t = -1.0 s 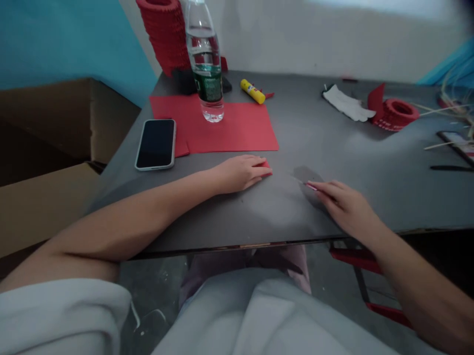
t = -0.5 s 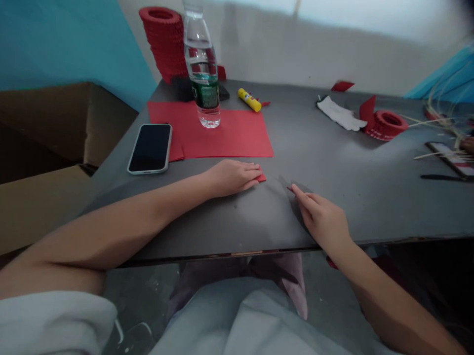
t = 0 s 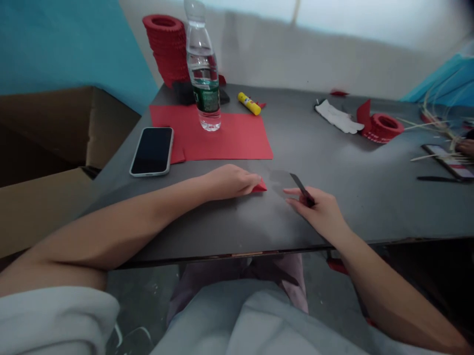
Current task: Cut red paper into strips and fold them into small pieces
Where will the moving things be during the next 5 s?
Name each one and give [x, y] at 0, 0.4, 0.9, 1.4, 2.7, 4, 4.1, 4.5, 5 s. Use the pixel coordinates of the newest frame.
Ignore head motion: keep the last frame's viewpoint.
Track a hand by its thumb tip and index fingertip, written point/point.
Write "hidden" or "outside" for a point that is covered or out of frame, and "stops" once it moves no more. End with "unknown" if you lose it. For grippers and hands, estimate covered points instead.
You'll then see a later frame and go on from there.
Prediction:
craft knife with magenta handle: [305, 192] [279, 169] [299, 205] [293, 203] [289, 205] [294, 199] [294, 197] [293, 192] [294, 190]
small folded red paper: [258, 186] [252, 179] [259, 178] [260, 178] [260, 181] stops
left hand: [253, 185]/[255, 185] [253, 193]/[262, 179] [250, 178]/[257, 176] [250, 179]/[256, 177] [250, 180]/[257, 179] [264, 210]/[268, 187] [264, 211]/[269, 187] [260, 210]/[270, 189] [260, 208]/[270, 189]
right hand: [288, 200]/[284, 191] [265, 181]/[264, 180] [302, 210]/[297, 202] [296, 207]/[291, 200] [293, 209]/[289, 197] [297, 208]/[280, 194] [296, 207]/[279, 193] [293, 200]/[276, 189] [298, 198]/[278, 188]

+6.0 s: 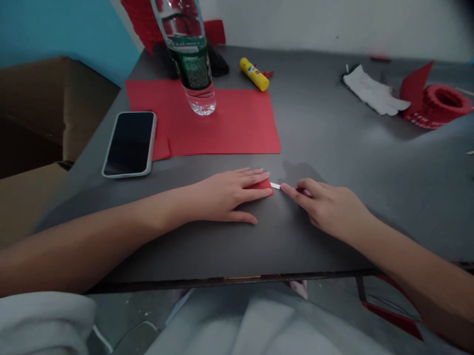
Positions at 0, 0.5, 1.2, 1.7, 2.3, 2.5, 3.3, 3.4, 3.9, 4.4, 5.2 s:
craft knife with magenta handle: [304, 192] [307, 192] [298, 184] [301, 176] [314, 161] [320, 171] stops
small folded red paper: [261, 184] [264, 185] [265, 185] [263, 185] [255, 188] [250, 187] [237, 191] stops
smartphone in pale case: [130, 144] [130, 144] [130, 144] [130, 144] [130, 144] [130, 144] [140, 144] [133, 146] [127, 147] [132, 146] [132, 146]
left hand: [256, 223]/[274, 192] [261, 221]/[273, 192] [261, 220]/[272, 192] [261, 218]/[272, 192] [253, 194]/[257, 178] [229, 163]/[229, 154] [161, 134]/[125, 103] [146, 131]/[113, 106] [114, 155]/[76, 128] [126, 164]/[82, 132] [126, 162]/[83, 133]
right hand: [307, 199]/[284, 186] [309, 198]/[285, 185] [301, 192]/[279, 179] [304, 187]/[283, 174] [302, 170]/[295, 154] [254, 198]/[250, 176] [238, 204]/[216, 176] [236, 207]/[215, 180] [225, 180]/[214, 173] [227, 176]/[213, 162] [228, 177]/[213, 163]

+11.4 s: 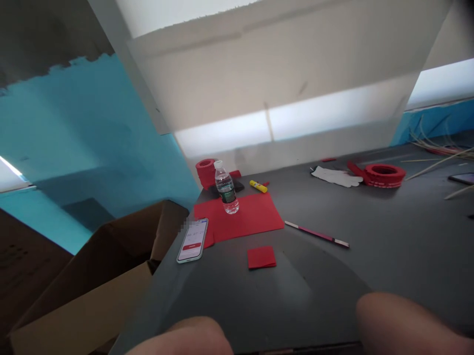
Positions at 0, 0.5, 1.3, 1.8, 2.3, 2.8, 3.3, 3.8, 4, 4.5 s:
small folded red paper: [261, 257] [261, 257] [268, 256] [261, 228] [258, 225] [254, 227] [255, 226] [261, 228] [259, 226] [225, 231]

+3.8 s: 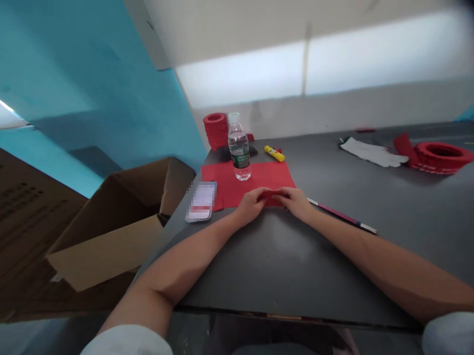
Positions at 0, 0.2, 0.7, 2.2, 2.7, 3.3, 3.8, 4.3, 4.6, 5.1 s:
small folded red paper: [273, 198] [271, 196] [235, 196] hidden hidden hidden hidden hidden hidden hidden
large red paper sheet: [250, 182] [250, 182] [250, 182] [256, 181] [253, 178] [255, 179] [255, 182] [255, 175] [283, 163] [322, 141]
left hand: [267, 199]/[273, 193] [262, 196]/[267, 186] [213, 218]/[198, 196] [250, 157]/[230, 146] [249, 160]/[238, 154] [250, 161]/[237, 152] [249, 160]/[237, 152] [249, 159]/[235, 152] [253, 161]/[240, 153] [255, 161]/[234, 147]
right hand: [273, 196]/[271, 197] [274, 194]/[274, 198] [236, 194]/[237, 192] [289, 191]/[280, 184] [284, 175]/[283, 178] [282, 176]/[289, 180] [279, 170]/[277, 178] [281, 163]/[275, 160] [313, 145]/[308, 142] [371, 128]/[363, 125]

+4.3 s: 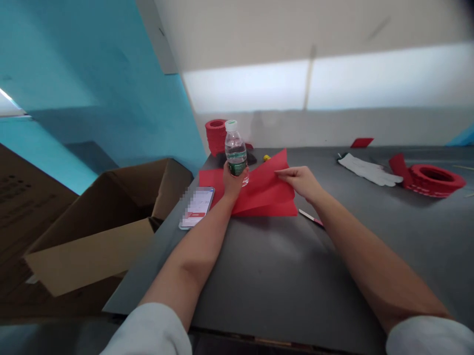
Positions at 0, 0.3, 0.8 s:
large red paper sheet: [253, 185] [281, 176] [321, 158]
right hand: [279, 175]/[274, 172] [312, 161]/[307, 157] [369, 150]/[361, 146]

